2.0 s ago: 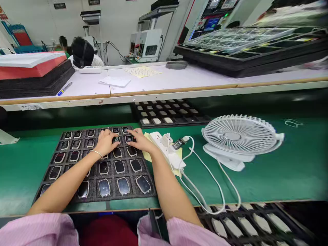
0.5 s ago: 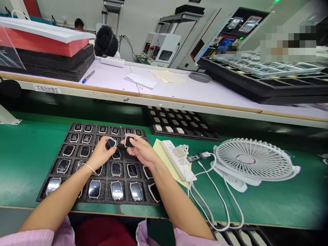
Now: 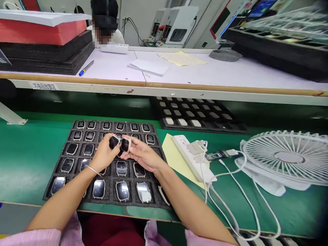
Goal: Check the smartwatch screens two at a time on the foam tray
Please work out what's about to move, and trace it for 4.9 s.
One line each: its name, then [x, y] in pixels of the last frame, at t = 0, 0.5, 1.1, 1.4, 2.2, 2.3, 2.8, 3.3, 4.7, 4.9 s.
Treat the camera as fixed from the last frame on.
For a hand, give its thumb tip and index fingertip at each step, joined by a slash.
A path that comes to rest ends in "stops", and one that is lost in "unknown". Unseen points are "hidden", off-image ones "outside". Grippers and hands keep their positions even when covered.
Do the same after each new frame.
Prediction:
smartwatch body with silver case: [114, 142] [114, 143] [113, 142] [114, 143] [114, 144] [115, 144] [115, 144] [115, 144] [111, 132] [114, 133]
smartwatch body with silver case: [125, 145] [126, 145] [127, 144] [127, 145] [126, 146] [127, 146] [127, 146] [127, 147] [127, 132] [129, 135]
left hand: [119, 145]/[116, 138] [121, 145]/[117, 138] [121, 144]/[117, 136] [120, 145]/[117, 137] [121, 146]/[119, 138] [121, 146]/[119, 138] [121, 145]/[119, 138] [121, 146]/[119, 137] [118, 137]/[111, 121] [118, 139]/[114, 122]
right hand: [128, 148]/[122, 137] [130, 148]/[122, 136] [131, 146]/[123, 136] [131, 146]/[123, 137] [131, 149]/[123, 138] [131, 149]/[122, 138] [131, 149]/[123, 138] [131, 149]/[123, 138] [129, 134]/[126, 126] [129, 136]/[127, 125]

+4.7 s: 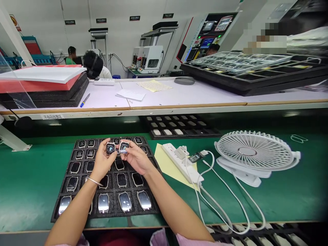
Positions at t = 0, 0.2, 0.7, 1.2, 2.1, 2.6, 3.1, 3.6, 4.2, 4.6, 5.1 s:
smartwatch body with silver case: [110, 148] [114, 149] [114, 151] [114, 151] [115, 153] [115, 153] [115, 153] [115, 152] [112, 153] [108, 153] [116, 148]
smartwatch body with silver case: [124, 147] [125, 149] [125, 150] [125, 150] [127, 151] [126, 152] [126, 151] [126, 150] [132, 169] [165, 237] [129, 147]
left hand: [117, 151]/[110, 139] [117, 153]/[113, 140] [116, 153]/[114, 141] [116, 152]/[114, 142] [115, 153]/[115, 145] stops
right hand: [125, 148]/[122, 142] [125, 150]/[123, 141] [124, 152]/[122, 144] [124, 153]/[122, 144] [124, 151]/[123, 145] [123, 154]/[123, 146] [124, 152]/[123, 145] [126, 155]/[123, 145] [128, 181]/[129, 154] outside/[147, 197] [131, 146]/[128, 140]

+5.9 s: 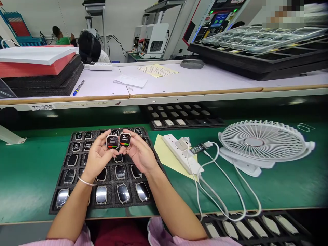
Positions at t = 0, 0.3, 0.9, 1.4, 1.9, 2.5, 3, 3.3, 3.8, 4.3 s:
smartwatch body with silver case: [112, 141] [107, 146] [108, 161] [109, 161] [109, 160] [110, 139] [110, 140] [110, 141] [114, 144] [114, 144]
smartwatch body with silver case: [125, 139] [125, 142] [131, 156] [131, 156] [135, 155] [126, 139] [123, 141] [123, 141] [126, 143] [125, 143]
left hand: [116, 149]/[111, 131] [107, 155]/[109, 133] [99, 177]/[108, 148] [103, 174]/[111, 147] [103, 174]/[110, 147] [113, 146]/[108, 131] [114, 145]/[109, 130] [115, 146]/[111, 131] [114, 145]/[113, 135] [113, 145]/[113, 135]
right hand: [129, 138]/[124, 131] [131, 143]/[123, 132] [139, 156]/[123, 144] [138, 157]/[123, 144] [141, 156]/[126, 143] [131, 141]/[125, 130] [123, 147]/[121, 134] [121, 147]/[121, 133] [121, 145]/[122, 136] [121, 148]/[122, 136]

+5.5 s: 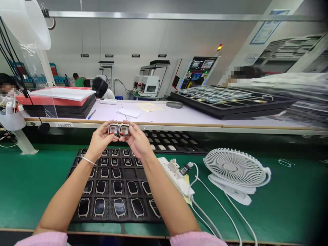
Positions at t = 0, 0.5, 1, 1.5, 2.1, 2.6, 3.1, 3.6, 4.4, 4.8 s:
smartwatch body with silver case: [114, 129] [116, 102] [120, 96] [121, 78] [119, 71] [118, 90] [114, 146] [115, 156] [116, 157] [112, 155]
smartwatch body with silver case: [124, 130] [132, 102] [137, 96] [136, 78] [136, 70] [134, 90] [123, 146] [124, 156] stops
left hand: [117, 135]/[114, 121] [121, 110]/[118, 89] [128, 106]/[123, 82] [123, 89]/[121, 61] [125, 79]/[118, 55] [125, 97]/[118, 77] [117, 149]/[115, 138] [118, 157]/[116, 150] [117, 160]/[116, 152] [114, 158]/[111, 150]
right hand: [127, 125]/[124, 122] [131, 108]/[131, 94] [137, 106]/[134, 86] [136, 85]/[135, 67] [139, 82]/[134, 59] [134, 99]/[132, 80] [124, 150]/[121, 140] [124, 159]/[122, 151] [124, 162]/[122, 153] [126, 160]/[125, 152]

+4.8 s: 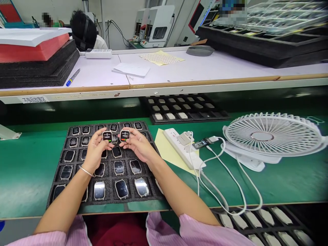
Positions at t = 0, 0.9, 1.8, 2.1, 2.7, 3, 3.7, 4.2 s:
left hand: [110, 140]/[106, 129] [112, 140]/[109, 131] [118, 145]/[111, 130] [118, 145]/[110, 130] [117, 144]/[110, 132] [116, 145]/[108, 130] [115, 143]/[110, 130] [113, 143]/[112, 131]

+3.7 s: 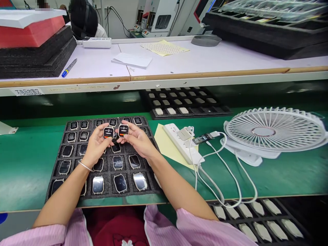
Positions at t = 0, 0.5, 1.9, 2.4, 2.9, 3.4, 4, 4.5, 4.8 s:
right hand: [123, 136]/[120, 121] [123, 136]/[122, 125] [124, 131]/[120, 126] [123, 132]/[119, 126] [122, 133]/[119, 125] [121, 136]/[120, 124] [124, 131]/[121, 125] [123, 133]/[121, 126] [125, 128]/[121, 127]

